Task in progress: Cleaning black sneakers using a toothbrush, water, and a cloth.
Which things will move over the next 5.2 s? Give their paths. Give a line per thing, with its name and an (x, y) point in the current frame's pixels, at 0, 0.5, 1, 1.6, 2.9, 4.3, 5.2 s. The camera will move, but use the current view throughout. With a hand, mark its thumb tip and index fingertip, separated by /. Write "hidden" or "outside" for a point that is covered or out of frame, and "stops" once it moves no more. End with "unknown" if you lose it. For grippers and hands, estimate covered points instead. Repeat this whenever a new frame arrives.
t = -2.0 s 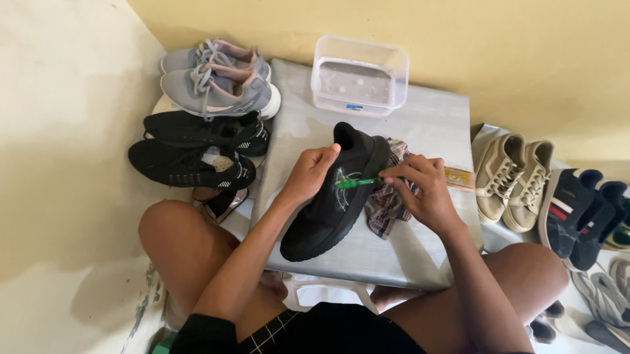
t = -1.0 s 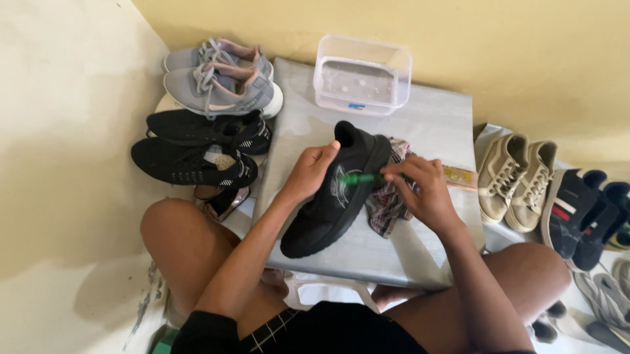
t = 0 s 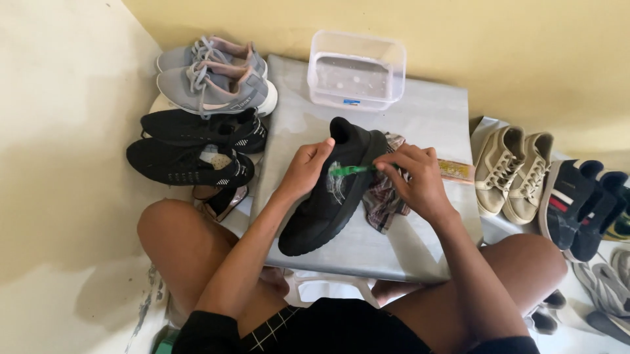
green toothbrush: (367, 168) (367, 185) (369, 187) (370, 187) (369, 178) (369, 186) (383, 163)
right hand: (376, 163)/(375, 163) (374, 180)/(375, 178) (378, 181)/(376, 180) (378, 178)/(377, 177) (377, 173)/(378, 172) (374, 178)/(375, 179) (392, 175)/(388, 168)

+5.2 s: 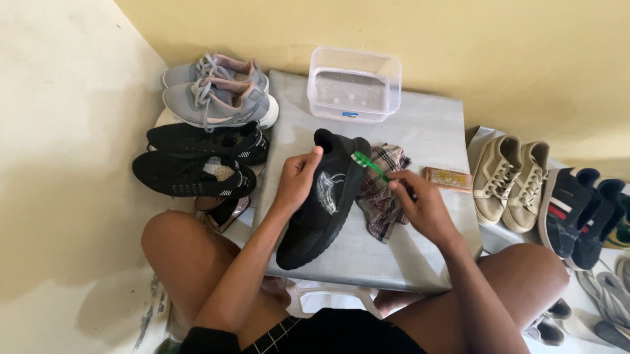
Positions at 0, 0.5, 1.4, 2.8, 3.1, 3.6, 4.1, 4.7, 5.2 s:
green toothbrush: (381, 173) (365, 183) (362, 189) (372, 182) (373, 182) (374, 185) (375, 185) (377, 179) (371, 186)
right hand: (390, 184)/(386, 177) (371, 189)/(373, 181) (368, 192)/(371, 186) (377, 188)/(379, 182) (378, 187)/(381, 182) (381, 188)/(384, 184) (383, 185)/(386, 184) (382, 182)/(385, 180) (379, 188)/(380, 184)

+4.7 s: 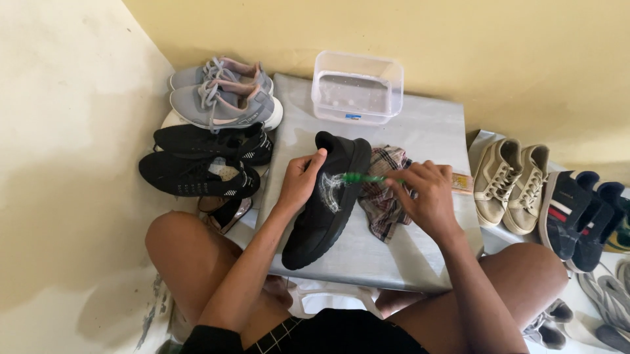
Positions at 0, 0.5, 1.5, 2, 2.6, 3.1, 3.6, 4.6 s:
green toothbrush: (380, 179) (374, 186) (377, 179) (375, 182) (380, 181) (373, 182) (363, 193) (361, 184)
right hand: (384, 182)/(387, 179) (382, 187)/(383, 183) (382, 180)/(382, 177) (381, 184)/(381, 181) (386, 183)/(383, 178) (379, 186)/(377, 181) (368, 193)/(365, 190) (369, 185)/(369, 180)

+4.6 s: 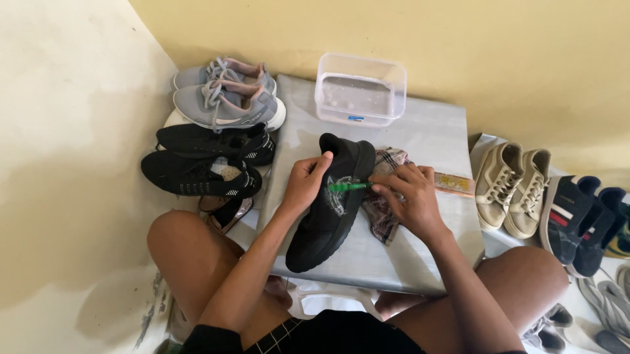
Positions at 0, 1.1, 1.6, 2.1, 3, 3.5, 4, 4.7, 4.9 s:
green toothbrush: (364, 186) (365, 183) (363, 194) (363, 192) (384, 181) (380, 185) (387, 179) (379, 182) (376, 182)
right hand: (372, 187)/(372, 182) (371, 187)/(370, 181) (370, 194)/(370, 190) (371, 192)/(369, 187) (391, 184)/(389, 180) (387, 186)/(386, 182) (392, 181)/(394, 177) (384, 183)/(387, 179) (383, 183)/(383, 179)

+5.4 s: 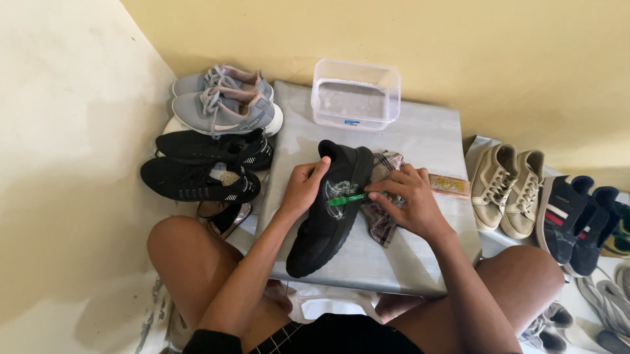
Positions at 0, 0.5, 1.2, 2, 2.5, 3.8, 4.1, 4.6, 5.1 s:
green toothbrush: (362, 197) (366, 197) (431, 152) (418, 179) stops
plaid cloth: (381, 206) (381, 206) (381, 206) (381, 206) (393, 183) (375, 209) (357, 216) (362, 222) (348, 216)
right hand: (367, 194)/(368, 191) (371, 192)/(370, 190) (440, 163)/(436, 159) (417, 184)/(428, 186) (400, 171)/(402, 158) (358, 178)/(359, 182) (363, 186)/(352, 181) (363, 215)/(349, 209) (364, 181)/(361, 194)

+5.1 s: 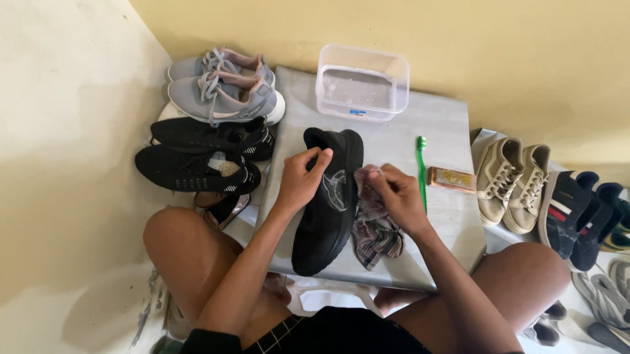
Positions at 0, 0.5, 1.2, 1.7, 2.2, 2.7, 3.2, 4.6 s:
right hand: (371, 173)/(367, 187) (355, 213)/(349, 212) (379, 164)/(374, 181) (387, 148)/(364, 172) (363, 187)/(370, 184) (351, 176)/(352, 180) (358, 189)/(354, 191) (348, 210)/(352, 214)

